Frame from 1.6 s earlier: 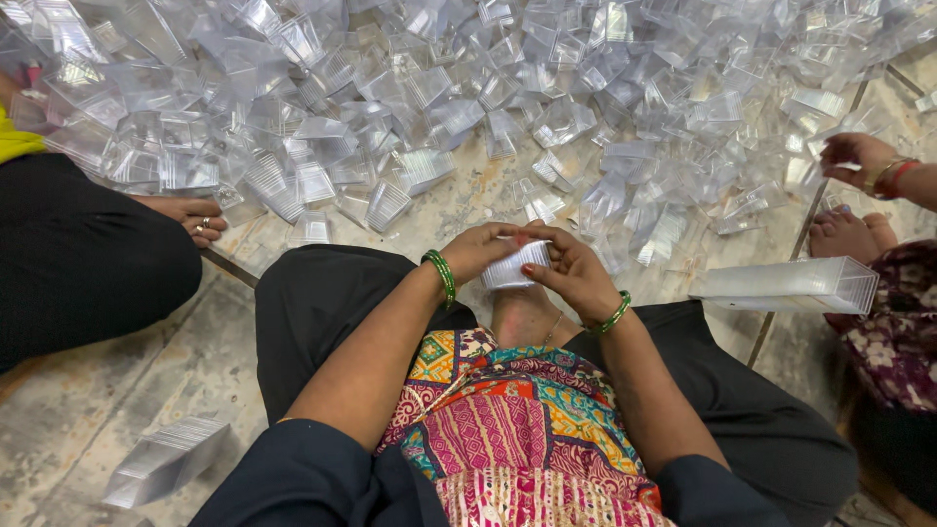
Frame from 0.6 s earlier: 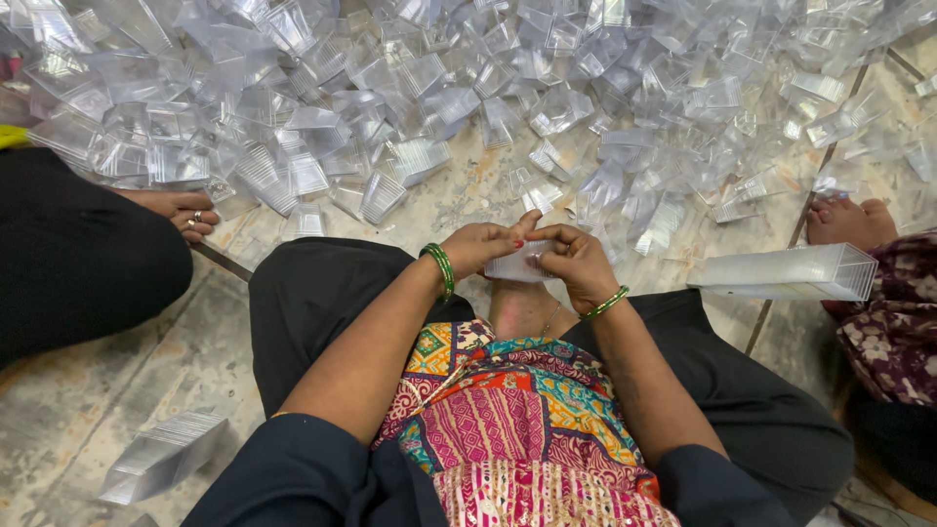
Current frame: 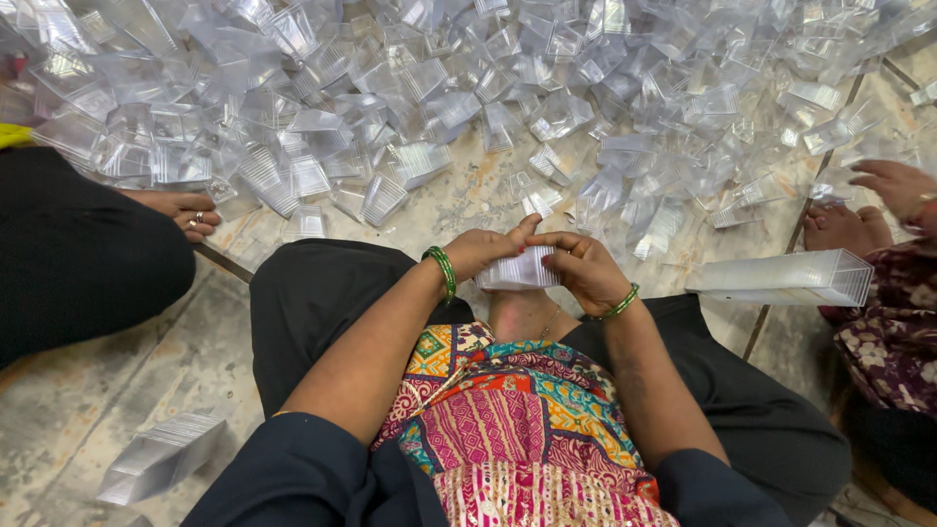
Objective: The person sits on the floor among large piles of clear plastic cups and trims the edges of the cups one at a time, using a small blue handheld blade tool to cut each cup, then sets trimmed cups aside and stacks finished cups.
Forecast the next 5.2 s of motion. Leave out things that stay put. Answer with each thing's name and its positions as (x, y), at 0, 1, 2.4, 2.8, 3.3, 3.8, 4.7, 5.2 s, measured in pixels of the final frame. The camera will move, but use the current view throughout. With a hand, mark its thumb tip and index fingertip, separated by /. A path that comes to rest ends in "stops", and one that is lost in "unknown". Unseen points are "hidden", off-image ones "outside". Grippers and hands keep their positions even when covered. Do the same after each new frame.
stack of clear plastic cups: (517, 269) (515, 274) (513, 274) (507, 281) (496, 285) (481, 246) (488, 256) (482, 265)
clear plastic cup: (540, 201) (540, 201) (540, 201) (540, 201) (540, 201) (536, 195) (536, 227) (535, 233)
left hand: (527, 236)/(527, 246) (523, 252)/(531, 238) (523, 256)/(527, 253) (526, 256)/(537, 237) (527, 254)/(533, 264) (499, 208)/(483, 203) (512, 219)/(509, 215) (510, 236)/(509, 241)
right hand: (547, 258)/(533, 243) (550, 263)/(532, 250) (549, 264)/(531, 246) (541, 260)/(521, 246) (546, 238)/(505, 230) (539, 169)/(558, 164) (551, 226)/(535, 196) (564, 230)/(541, 206)

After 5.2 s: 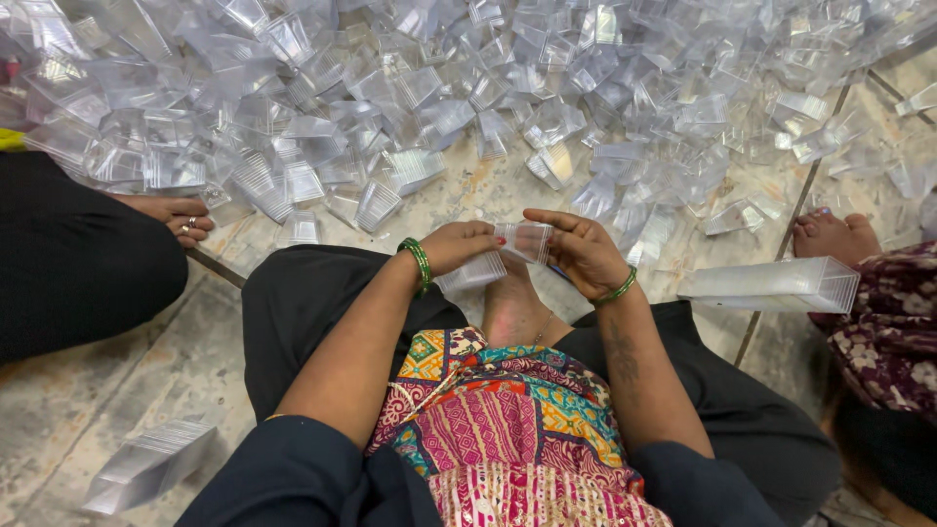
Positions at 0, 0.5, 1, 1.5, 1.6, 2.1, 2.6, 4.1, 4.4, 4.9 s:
clear plastic cup: (523, 240) (526, 245) (516, 252) (536, 245) (536, 244) (542, 237) (546, 231) hidden hidden hidden
left hand: (500, 243)/(498, 248) (501, 247)/(499, 251) (510, 251)/(510, 235) (506, 236)/(511, 237) (505, 237)/(510, 237) (508, 239)/(508, 239) (504, 235)/(518, 241) (499, 248)/(510, 251) (509, 253)/(518, 258) (504, 248)/(513, 251)
right hand: (550, 238)/(528, 215) (545, 239)/(527, 221) (524, 252)/(510, 234) (562, 233)/(544, 205) (563, 232)/(545, 204) (562, 227)/(564, 200) (562, 228)/(575, 201) (594, 251)/(602, 233) (581, 262)/(588, 243) (577, 228)/(581, 214)

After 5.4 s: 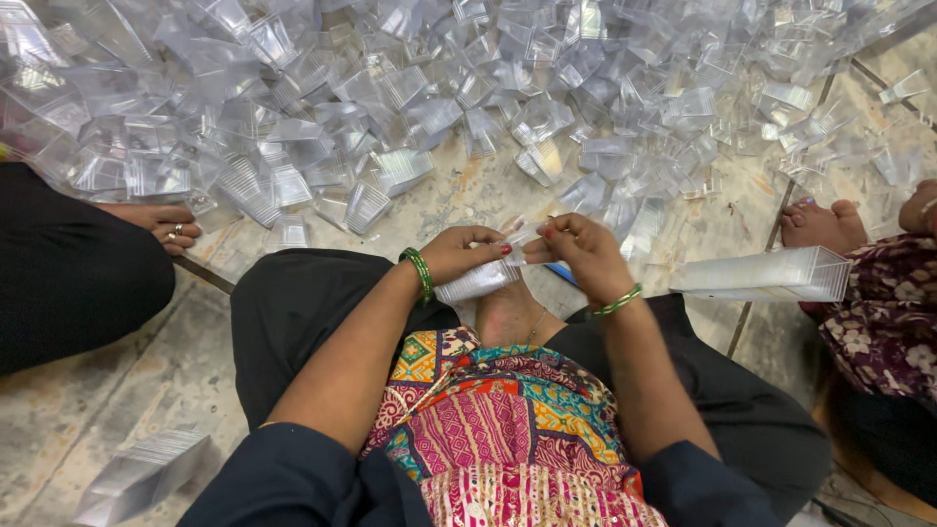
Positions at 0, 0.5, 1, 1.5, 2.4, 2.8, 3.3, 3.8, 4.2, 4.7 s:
stack of clear plastic cups: (477, 280) (479, 279) (483, 272) (485, 260) (486, 251) (485, 257) (483, 254) (485, 245) (479, 243) (483, 238)
clear plastic cup: (529, 243) (510, 260) hidden hidden hidden hidden hidden hidden hidden hidden
clear plastic cup: hidden hidden hidden (588, 104) (528, 203) (552, 204) (549, 162) hidden hidden hidden
clear plastic cup: hidden hidden hidden hidden hidden hidden hidden (640, 103) (634, 142) (535, 184)
left hand: (503, 252)/(507, 250) (501, 251)/(510, 251) (505, 239)/(511, 242) (509, 230)/(514, 234) (507, 224)/(517, 215) (509, 229)/(510, 214) (500, 220)/(498, 209) (500, 211)/(492, 202) (496, 206)/(489, 194) (497, 202)/(492, 181)
right hand: (548, 233)/(541, 235) (521, 251)/(506, 255) (571, 180)/(562, 181) (570, 111)/(592, 74) (538, 201)/(531, 195) (563, 202)/(570, 184) (550, 168)/(545, 160) (622, 113)/(622, 110) (642, 135)/(653, 118) (564, 190)/(564, 169)

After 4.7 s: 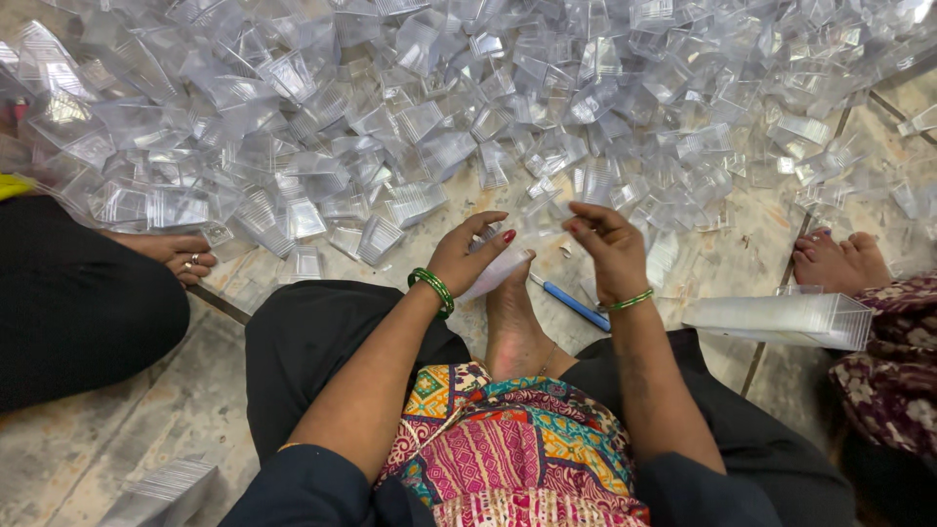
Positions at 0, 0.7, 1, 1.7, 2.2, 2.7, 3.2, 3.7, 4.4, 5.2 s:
stack of clear plastic cups: (492, 272) (487, 268) (487, 273) (484, 281) (487, 292) (488, 295) (491, 297) (490, 298) (494, 300) (503, 294)
clear plastic cup: hidden (589, 234) (583, 233) (564, 247) (546, 257) (538, 265) (535, 269) (534, 271) (532, 278) (545, 276)
left hand: (507, 239)/(502, 216) (494, 236)/(495, 219) (497, 239)/(495, 222) (501, 248)/(497, 232) (511, 263)/(514, 247) (511, 271)/(521, 251) (513, 276)/(521, 256) (512, 279)/(523, 258) (515, 283)/(534, 255) (515, 279)/(524, 260)
right hand: (574, 227)/(574, 206) (575, 229)/(590, 201) (592, 215)/(595, 201) (559, 246)/(564, 215) (570, 264)/(559, 232) (564, 271)/(548, 241) (559, 270)/(540, 247) (552, 274)/(538, 250) (548, 276)/(544, 259) (567, 270)/(548, 253)

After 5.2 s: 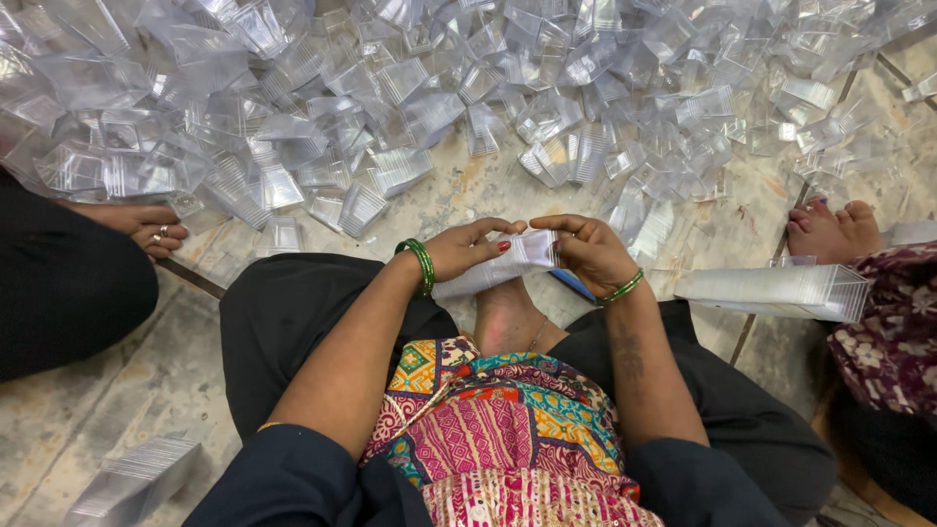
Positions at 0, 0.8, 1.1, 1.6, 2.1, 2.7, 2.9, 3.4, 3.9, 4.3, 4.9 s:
stack of clear plastic cups: (490, 266) (478, 257) (478, 255) (479, 256) (479, 265) (482, 266) (482, 267) (488, 267) (487, 275) (493, 272) (483, 237)
clear plastic cup: (533, 249) (554, 299) (556, 300) (559, 272) (540, 236) (536, 241) (532, 244) (525, 250) hidden hidden hidden
left hand: (502, 251)/(513, 232) (498, 231)/(508, 213) (497, 226)/(505, 209) (495, 229)/(506, 210) (500, 240)/(512, 219) (504, 242)/(511, 223) (504, 247)/(516, 224) (505, 251)/(523, 225) (507, 260)/(525, 225) (513, 253)/(522, 226) (491, 198)/(492, 181)
right hand: (556, 243)/(537, 225) (527, 278)/(513, 222) (529, 283)/(515, 220) (558, 254)/(543, 223) (565, 238)/(552, 209) (561, 238)/(548, 217) (556, 240)/(547, 219) (544, 243)/(538, 225) (548, 230)/(520, 212) (559, 207)/(529, 202) (630, 157)/(662, 131)

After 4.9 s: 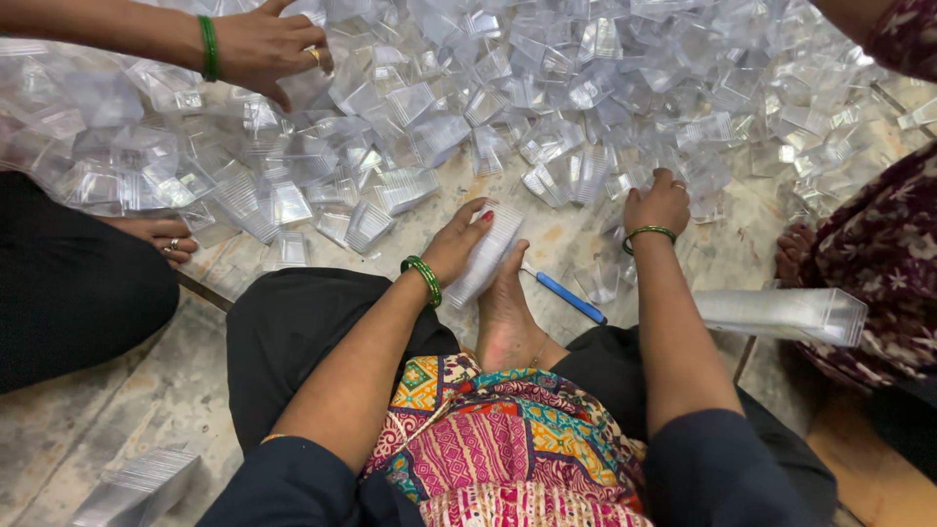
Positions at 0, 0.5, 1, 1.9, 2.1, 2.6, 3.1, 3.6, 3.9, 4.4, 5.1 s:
stack of clear plastic cups: (482, 255) (484, 251) (485, 262) (488, 262) (487, 262) (497, 280) (495, 275) (489, 287) (452, 296) outside (65, 515)
clear plastic cup: hidden (636, 189) (590, 248) (588, 241) (608, 232) (534, 251) hidden hidden hidden hidden hidden
left hand: (490, 217)/(492, 200) (490, 222)/(489, 193) (494, 230)/(495, 199) (498, 229)/(500, 198) (498, 232)/(499, 202) (512, 264)/(524, 224) (491, 232)/(527, 221) (483, 235)/(528, 222) (427, 253)/(459, 217) outside outside/(42, 385)
right hand: (628, 179)/(660, 154) (643, 172)/(651, 168) (581, 234)/(577, 234) (569, 243)/(596, 219) (598, 221)/(615, 205) (540, 250)/(530, 225) (566, 271)/(580, 203) (543, 324)/(555, 253) (612, 312)/(616, 261) (633, 307)/(631, 276) (639, 308)/(632, 280)

